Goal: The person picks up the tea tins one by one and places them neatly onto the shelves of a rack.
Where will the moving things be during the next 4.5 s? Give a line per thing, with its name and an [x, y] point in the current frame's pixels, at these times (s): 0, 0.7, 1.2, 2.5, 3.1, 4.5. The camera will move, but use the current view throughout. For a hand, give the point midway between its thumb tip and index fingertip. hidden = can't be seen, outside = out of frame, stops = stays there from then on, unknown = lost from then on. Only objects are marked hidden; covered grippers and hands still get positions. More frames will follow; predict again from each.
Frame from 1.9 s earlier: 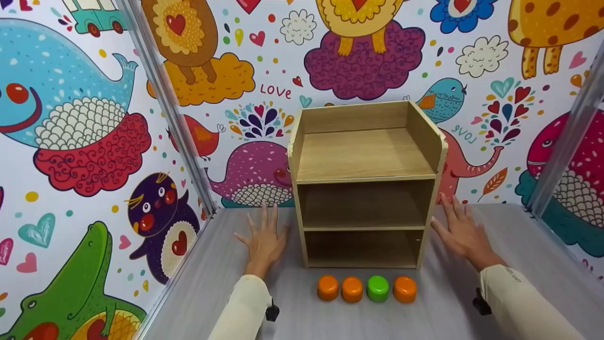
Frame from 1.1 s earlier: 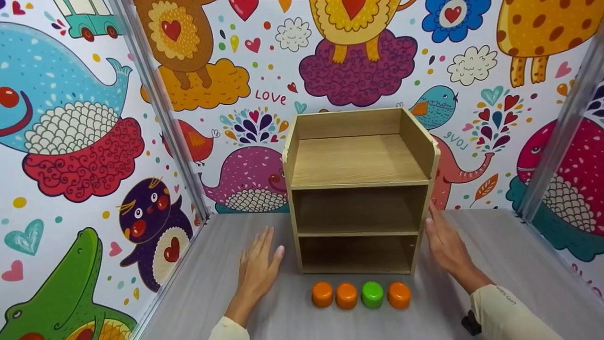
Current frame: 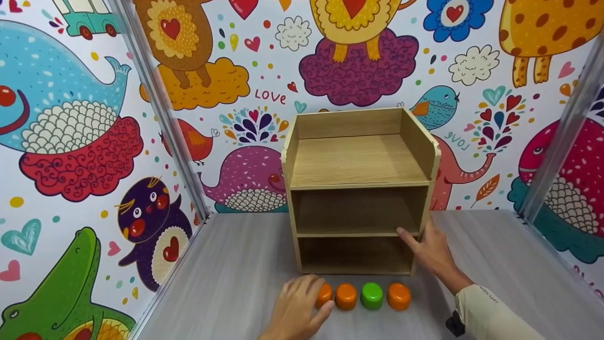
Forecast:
left hand: [327, 295] [347, 303] [349, 302] [345, 297] stops

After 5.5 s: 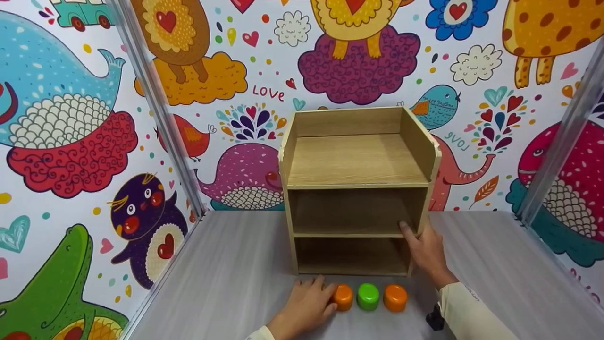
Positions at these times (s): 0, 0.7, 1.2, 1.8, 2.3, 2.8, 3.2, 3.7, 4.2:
orange tea tin: hidden [319, 294] [320, 294] [321, 293] [323, 285] [327, 273] [328, 260] [327, 241] [324, 233]
left hand: [338, 300] [326, 302] [325, 302] [328, 301] [331, 291] [335, 279] [337, 266] [336, 247] [333, 238]

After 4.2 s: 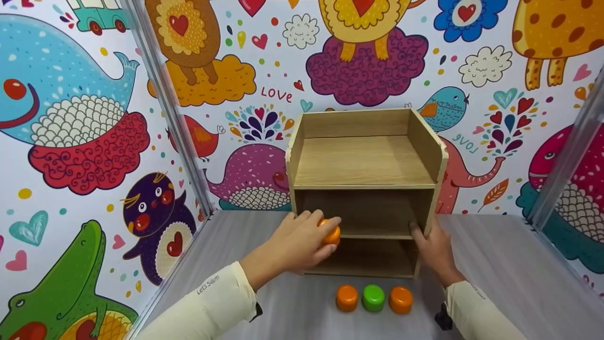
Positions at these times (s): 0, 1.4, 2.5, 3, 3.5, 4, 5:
orange tea tin: [329, 232] [316, 194] [318, 178] [319, 174] [319, 170] stops
left hand: [339, 238] [325, 200] [326, 184] [327, 179] [326, 175] stops

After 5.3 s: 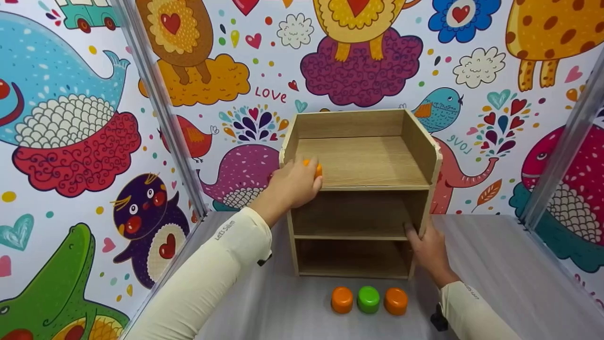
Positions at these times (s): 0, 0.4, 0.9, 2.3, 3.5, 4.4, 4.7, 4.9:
left hand: [319, 172] [319, 171] [319, 173] [319, 172] [321, 179] [343, 230] [345, 245] [347, 253]

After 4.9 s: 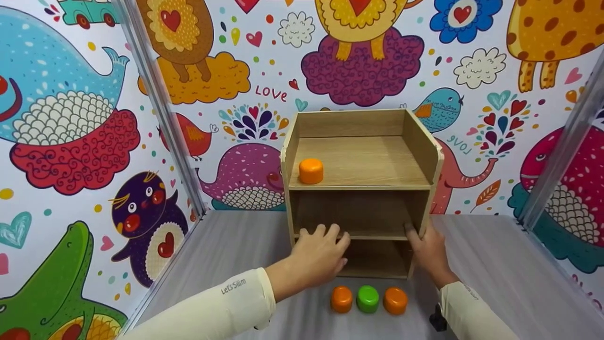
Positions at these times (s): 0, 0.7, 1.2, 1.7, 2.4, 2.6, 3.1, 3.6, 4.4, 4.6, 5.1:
left hand: [347, 252] [353, 270] [355, 283] [356, 294] [355, 303] [354, 304] [354, 309] [352, 311] [351, 311] [351, 311] [350, 305]

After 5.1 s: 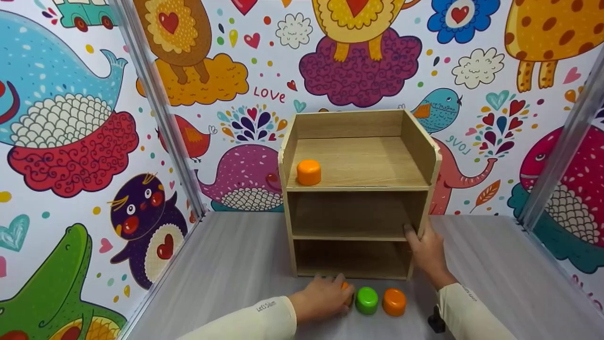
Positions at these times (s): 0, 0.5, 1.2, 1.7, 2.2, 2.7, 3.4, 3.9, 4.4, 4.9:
orange tea tin: [343, 294] [341, 286] [340, 274] [346, 268] [353, 257] [355, 248] [352, 227] [346, 202] [342, 184] [343, 173]
left hand: [349, 307] [349, 295] [348, 283] [355, 276] [361, 265] [363, 255] [359, 233] [355, 207] [351, 190] [351, 179]

